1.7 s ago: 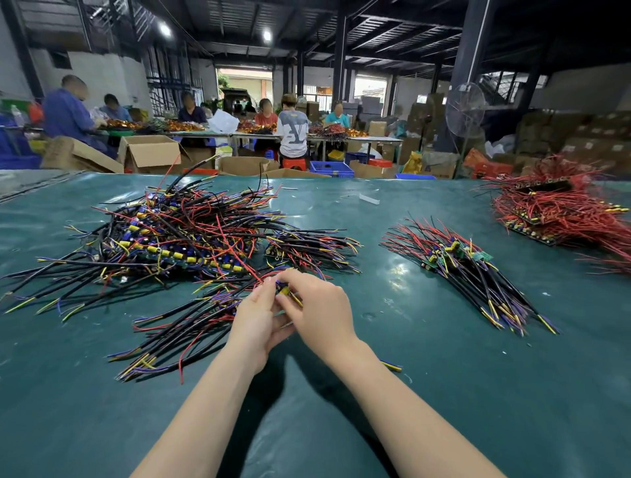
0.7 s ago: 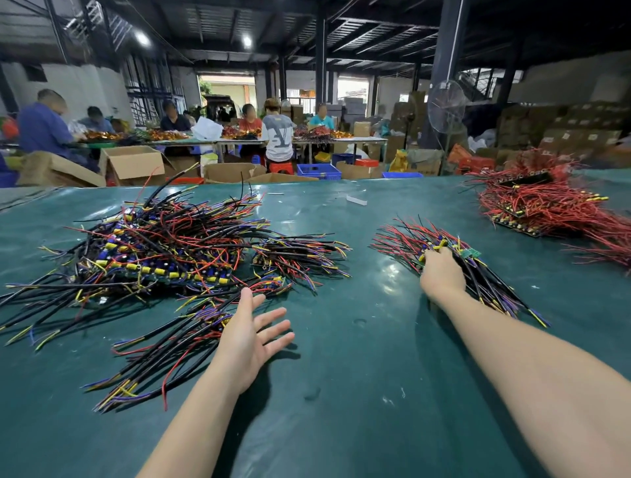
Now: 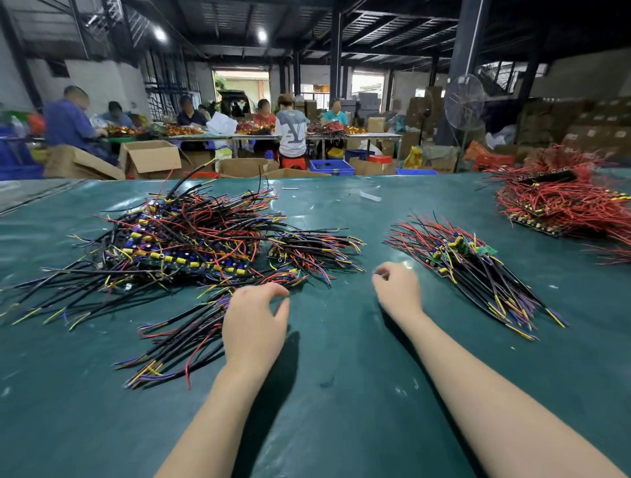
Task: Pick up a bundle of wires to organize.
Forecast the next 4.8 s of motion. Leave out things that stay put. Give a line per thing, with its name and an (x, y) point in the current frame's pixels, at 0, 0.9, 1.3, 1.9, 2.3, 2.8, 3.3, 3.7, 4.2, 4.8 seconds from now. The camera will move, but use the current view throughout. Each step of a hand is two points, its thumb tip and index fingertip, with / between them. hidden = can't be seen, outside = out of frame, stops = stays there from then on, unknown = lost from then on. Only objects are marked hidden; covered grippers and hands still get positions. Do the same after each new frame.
small circuit board with red and black wires: (293, 274) (293, 274) (317, 303) (331, 279) (304, 293) (305, 296) (354, 269) (314, 273) (300, 301) (291, 306)
small circuit board with red and black wires: (283, 276) (283, 276) (308, 305) (322, 279) (294, 291) (294, 291) (283, 294) stops
bundle of wired circuit boards: (217, 307) (187, 329) (188, 312) (199, 313) stops
left hand: (282, 294)/(284, 286) (261, 322)/(265, 317) (271, 302)/(267, 280) (291, 291)/(292, 292) (297, 294)/(294, 284) (298, 299)/(301, 293) (264, 297)/(258, 275) (301, 279)/(309, 296) (299, 287)/(305, 293) (297, 292)/(301, 297)
right hand: (380, 276)/(374, 274) (299, 296)/(294, 298) (320, 292)/(337, 312) (332, 269)/(334, 273) (303, 291)/(302, 288) (304, 293)/(297, 294) (356, 270)/(364, 268) (309, 282)/(319, 276) (309, 289)/(302, 280) (288, 295)/(285, 289)

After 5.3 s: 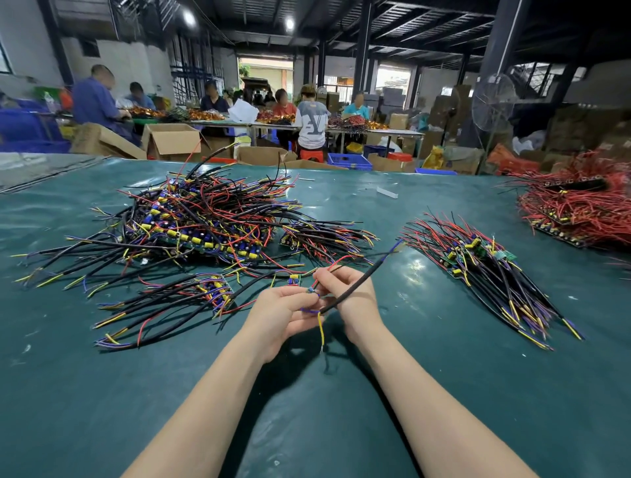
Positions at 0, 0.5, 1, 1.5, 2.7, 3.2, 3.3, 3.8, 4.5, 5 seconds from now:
small circuit board with red and black wires: (312, 296) (293, 299) (299, 301) (311, 314) (314, 321) (305, 300) (302, 300) (308, 310) (309, 314) (298, 305)
left hand: (317, 298)/(319, 295) (302, 290)/(304, 289) (306, 287)/(313, 292) (309, 305)/(319, 306) (321, 305)/(332, 311) (309, 291)/(317, 288) (308, 291)/(316, 288) (314, 304)/(324, 302) (319, 305)/(321, 311) (303, 295)/(311, 298)
right hand: (313, 271)/(316, 280) (303, 280)/(298, 277) (312, 275)/(303, 278) (328, 278)/(321, 272) (369, 261)/(373, 260) (316, 269)/(310, 274) (299, 281)/(296, 282) (321, 278)/(320, 281) (359, 262)/(356, 263) (390, 245)/(375, 248)

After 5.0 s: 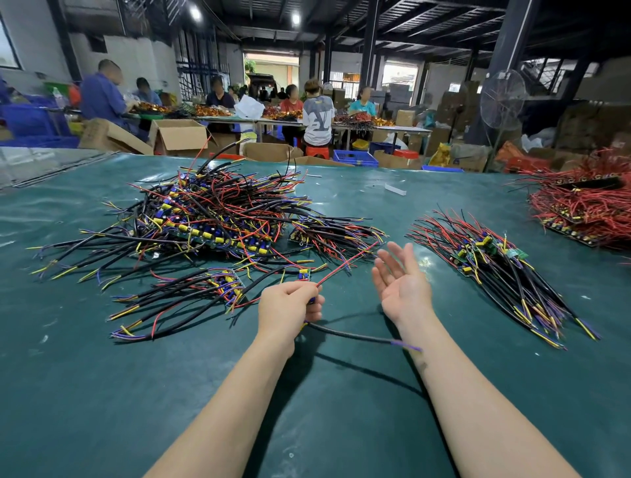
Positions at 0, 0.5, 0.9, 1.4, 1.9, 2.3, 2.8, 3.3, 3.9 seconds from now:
small circuit board with red and black wires: (310, 301) (282, 289) (300, 290) (318, 287) (329, 295) (335, 314) (300, 280) (290, 272) (286, 268)
left hand: (314, 291)/(323, 294) (291, 270)/(296, 270) (306, 273)/(315, 274) (320, 281)/(334, 270) (331, 292)/(342, 282) (338, 313)/(349, 309) (297, 268)/(288, 262) (282, 257)/(271, 261) (281, 255)/(269, 260)
right hand: (402, 242)/(387, 245) (289, 297)/(283, 279) (310, 270)/(301, 269) (317, 274)/(316, 277) (356, 265)/(357, 263) (388, 257)/(385, 265) (295, 287)/(296, 308) (304, 281)/(309, 268) (298, 292)/(297, 281)

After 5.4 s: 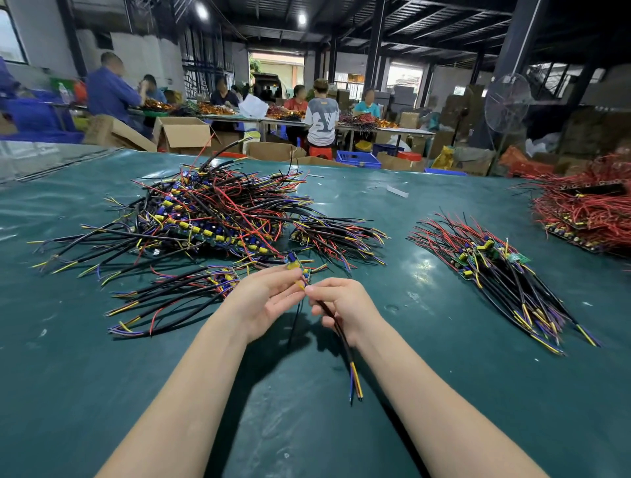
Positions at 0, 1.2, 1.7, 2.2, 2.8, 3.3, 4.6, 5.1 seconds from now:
small circuit board with red and black wires: (293, 263) (257, 259) (232, 248) (207, 246) (188, 255) (173, 254) (315, 278) (324, 288)
left hand: (299, 273)/(300, 266) (266, 263)/(263, 259) (242, 251)/(231, 243) (213, 247)/(197, 241) (194, 252)/(193, 254) (179, 249)/(179, 252) (313, 281)/(310, 286) (314, 293)/(317, 300)
right hand: (302, 294)/(309, 293) (275, 299)/(268, 311) (268, 296)/(274, 318) (273, 298)/(285, 323) (257, 320)/(272, 341) (250, 316)/(262, 333) (312, 265)/(305, 280) (324, 278)/(317, 278)

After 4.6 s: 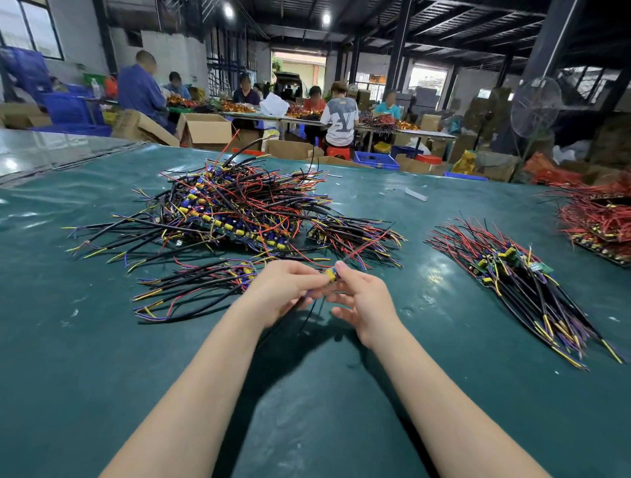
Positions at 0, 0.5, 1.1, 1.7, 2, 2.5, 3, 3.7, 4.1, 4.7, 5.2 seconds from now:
small circuit board with red and black wires: (332, 275) (341, 286) (346, 287) (346, 301) (327, 257) (340, 268) (351, 269) (384, 265) (402, 267) (339, 270) (308, 277)
left hand: (329, 278)/(327, 283) (331, 290)/(333, 297) (335, 292)/(337, 299) (329, 309)/(333, 315) (323, 272)/(329, 278) (333, 280)/(337, 285) (334, 287)/(343, 297) (337, 284)/(337, 307) (327, 291)/(315, 314) (330, 256)/(340, 277) (318, 264)/(310, 266)
right hand: (329, 263)/(323, 277) (340, 276)/(334, 276) (358, 272)/(359, 269) (417, 257)/(423, 258) (432, 260)/(430, 263) (329, 268)/(329, 280) (339, 271)/(347, 281) (386, 256)/(385, 261) (406, 258)/(404, 263) (338, 269)/(339, 281) (327, 288)/(329, 290)

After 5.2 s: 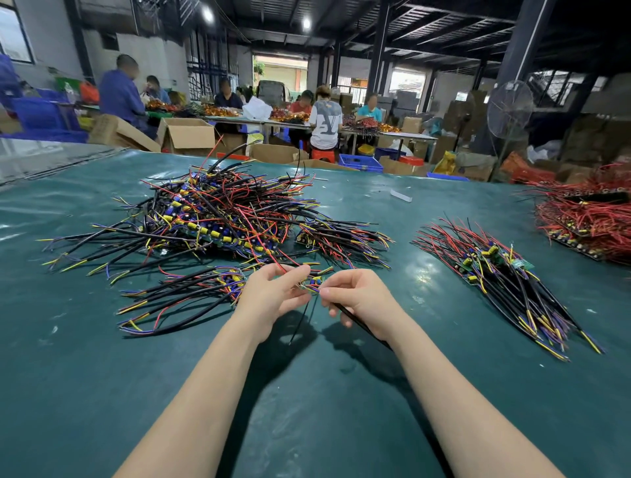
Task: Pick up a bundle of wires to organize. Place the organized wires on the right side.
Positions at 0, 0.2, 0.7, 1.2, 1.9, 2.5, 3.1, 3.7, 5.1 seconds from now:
small circuit board with red and black wires: (299, 283) (295, 280) (272, 270) (243, 262) (322, 287) (473, 268) (475, 262) stops
small circuit board with red and black wires: (315, 282) (315, 282) (315, 282) (315, 282) (315, 282) (315, 282) (323, 289) (353, 275) (319, 293)
left hand: (308, 269)/(300, 271) (305, 277)/(291, 270) (284, 267)/(271, 267) (248, 255)/(236, 257) (294, 259)/(278, 260) (289, 253)/(306, 269) (302, 286)/(297, 286) (298, 252)/(310, 263) (315, 283)/(311, 290)
right hand: (318, 293)/(320, 295) (315, 290)/(323, 296) (337, 293)/(334, 297) (348, 293)/(353, 299) (322, 288)/(326, 289) (459, 276)/(460, 284) (437, 278)/(431, 270) (351, 272)/(357, 270) (323, 283)/(323, 285)

